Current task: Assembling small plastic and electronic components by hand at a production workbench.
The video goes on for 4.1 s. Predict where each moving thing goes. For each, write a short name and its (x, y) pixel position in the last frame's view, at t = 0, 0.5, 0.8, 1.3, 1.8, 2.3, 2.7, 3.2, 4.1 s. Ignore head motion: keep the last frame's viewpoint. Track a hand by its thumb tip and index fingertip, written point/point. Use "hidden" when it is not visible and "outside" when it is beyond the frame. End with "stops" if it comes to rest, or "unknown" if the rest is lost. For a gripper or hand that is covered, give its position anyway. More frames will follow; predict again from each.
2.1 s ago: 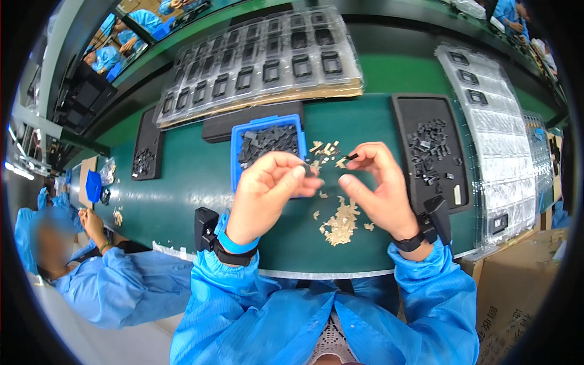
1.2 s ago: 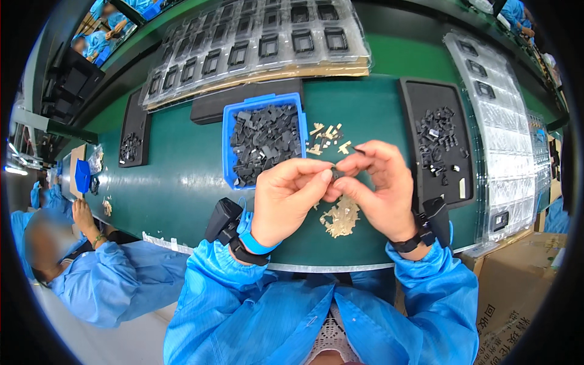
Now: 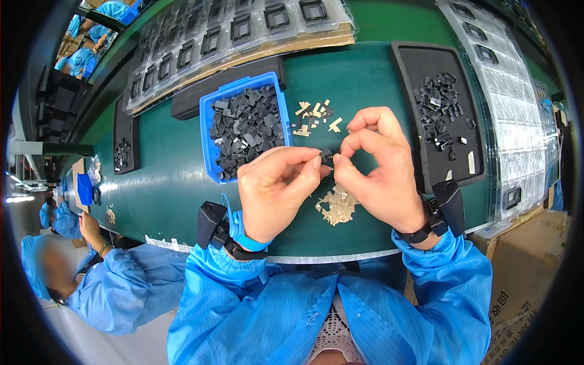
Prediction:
right hand: (343, 162)/(350, 157) (341, 162)/(350, 159) (341, 160)/(350, 157) (341, 161)/(349, 158) (341, 161)/(348, 159) (338, 162)/(349, 159) (336, 162)/(347, 156) (342, 158)/(345, 152) (340, 156)/(341, 141)

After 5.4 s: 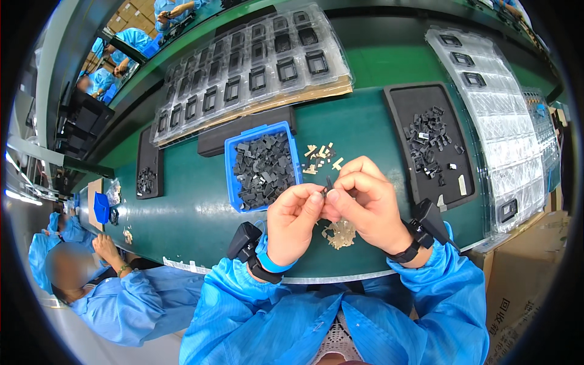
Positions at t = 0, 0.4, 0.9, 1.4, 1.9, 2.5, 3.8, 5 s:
black and amber adhesive flex strip: (328, 182) (327, 181) (332, 195) hidden hidden hidden hidden hidden
black and amber adhesive flex strip: (338, 164) (338, 164) (338, 164) (338, 164) (337, 165) (339, 167) (329, 186) (330, 203)
left hand: (316, 198)/(326, 190) (316, 197)/(323, 188) (323, 204)/(325, 190) (316, 195)/(302, 165) (297, 181)/(288, 162) unknown
right hand: (331, 196)/(334, 197) (331, 197)/(333, 196) (335, 190)/(335, 199) (399, 152)/(411, 160) (347, 167)/(344, 159) (348, 167)/(347, 162) (334, 184)/(333, 173) (338, 198)/(341, 197)

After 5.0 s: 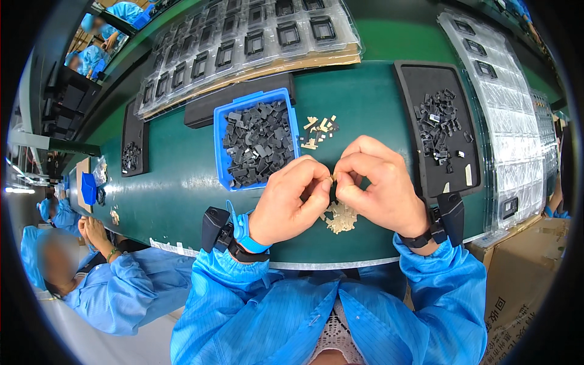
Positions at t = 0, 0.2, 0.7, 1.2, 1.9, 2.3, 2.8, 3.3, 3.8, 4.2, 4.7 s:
black and amber adhesive flex strip: (333, 182) (329, 178) (325, 192) (325, 197) (332, 209) (335, 206) (342, 148) (344, 147) stops
left hand: (327, 188)/(324, 183) (321, 178)/(320, 184) (322, 181)/(323, 197) (325, 188)/(322, 205) (337, 206)/(334, 196) (338, 205)/(331, 198) (344, 210)/(334, 208) (278, 161)/(270, 153) (262, 143)/(256, 146) (249, 144)/(247, 146) (247, 136)/(248, 133)
right hand: (342, 178)/(346, 176) (355, 186)/(356, 182) (341, 189)/(339, 177) (335, 193)/(337, 180) (334, 201)/(342, 194) (340, 196)/(349, 191) (353, 149)/(361, 147) stops

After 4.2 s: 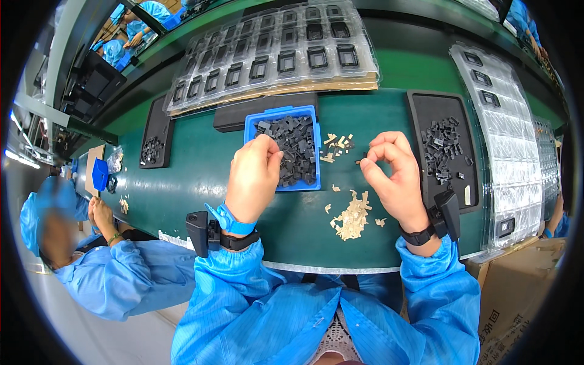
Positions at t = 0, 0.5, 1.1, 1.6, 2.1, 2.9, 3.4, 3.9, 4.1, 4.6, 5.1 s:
black and amber adhesive flex strip: (360, 162) (361, 161) (364, 156) (357, 165) (354, 167) (352, 168) (352, 167) (353, 168) (353, 169) (345, 168) (346, 167)
left hand: (273, 152)/(271, 154) (273, 144)/(273, 142) (339, 176)/(345, 163) (334, 174)/(337, 165) (335, 178)/(339, 168) (334, 180)/(339, 171) (334, 176)/(337, 168) (336, 177)/(344, 167) (338, 180)/(346, 169) (332, 175)/(341, 165) (332, 175)/(342, 167)
right hand: (365, 165)/(370, 165) (367, 164)/(372, 164) (351, 177)/(363, 157) (359, 175)/(366, 173) (357, 177)/(365, 174) (354, 176)/(364, 175) (354, 175)/(362, 168) (351, 174)/(351, 176) (357, 175)/(356, 184) (360, 178)/(352, 180) (357, 180)/(352, 180)

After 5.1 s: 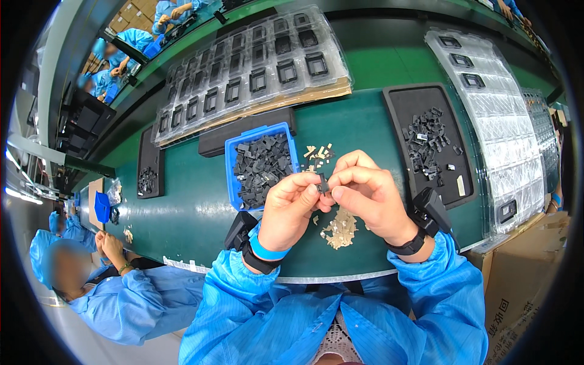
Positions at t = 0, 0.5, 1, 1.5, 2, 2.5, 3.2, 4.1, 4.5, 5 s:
black and amber adhesive flex strip: (323, 179) (327, 175) (331, 185) (333, 192) hidden hidden hidden hidden hidden hidden
small black plastic housing: (324, 186) (326, 183) (330, 189) (331, 193) (421, 140) hidden hidden hidden hidden hidden
black and amber adhesive flex strip: hidden hidden hidden hidden hidden (327, 161) (340, 155) (334, 188) (335, 195) (338, 197)
left hand: (311, 189)/(320, 179) (319, 196)/(326, 182) (323, 194)/(327, 182) (322, 199)/(302, 162) (358, 222)/(358, 212) (361, 227)/(356, 225) (343, 203)/(350, 200) (327, 193)/(332, 193) (332, 198)/(334, 199) (334, 204)/(333, 200)
right hand: (335, 191)/(329, 191) (329, 191)/(333, 188) (338, 178)/(334, 192) (335, 177)/(333, 186) (420, 147)/(424, 148) (333, 165)/(334, 157) (349, 155)/(344, 147) (341, 184)/(339, 188) (341, 188)/(343, 184) (345, 199)/(343, 194)

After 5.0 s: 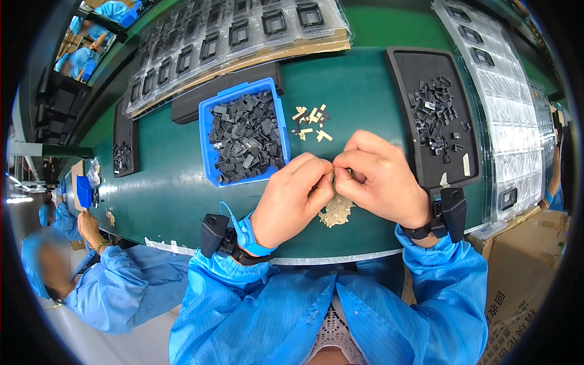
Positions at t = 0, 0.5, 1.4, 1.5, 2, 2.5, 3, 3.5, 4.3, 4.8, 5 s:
black and amber adhesive flex strip: (333, 170) (330, 165) (333, 173) (332, 169) (334, 171) (348, 183) (355, 197) (356, 200) (355, 202) (364, 183) (351, 143)
left hand: (328, 177)/(328, 173) (322, 170)/(323, 176) (320, 167)/(325, 187) (318, 166)/(324, 183) (319, 166)/(326, 184) (332, 177)/(340, 193) (342, 202)/(339, 193) (339, 203)/(338, 194) (339, 201)/(337, 196) (337, 202)/(333, 196) (337, 202)/(333, 198)
right hand: (342, 172)/(340, 167) (350, 169)/(352, 164) (358, 167)/(344, 166) (358, 169)/(344, 170) (343, 168)/(344, 157) (344, 178)/(346, 171) (338, 192)/(347, 187) (338, 197)/(348, 190) (340, 200)/(350, 192) (350, 181)/(362, 176) (352, 150)/(358, 145)

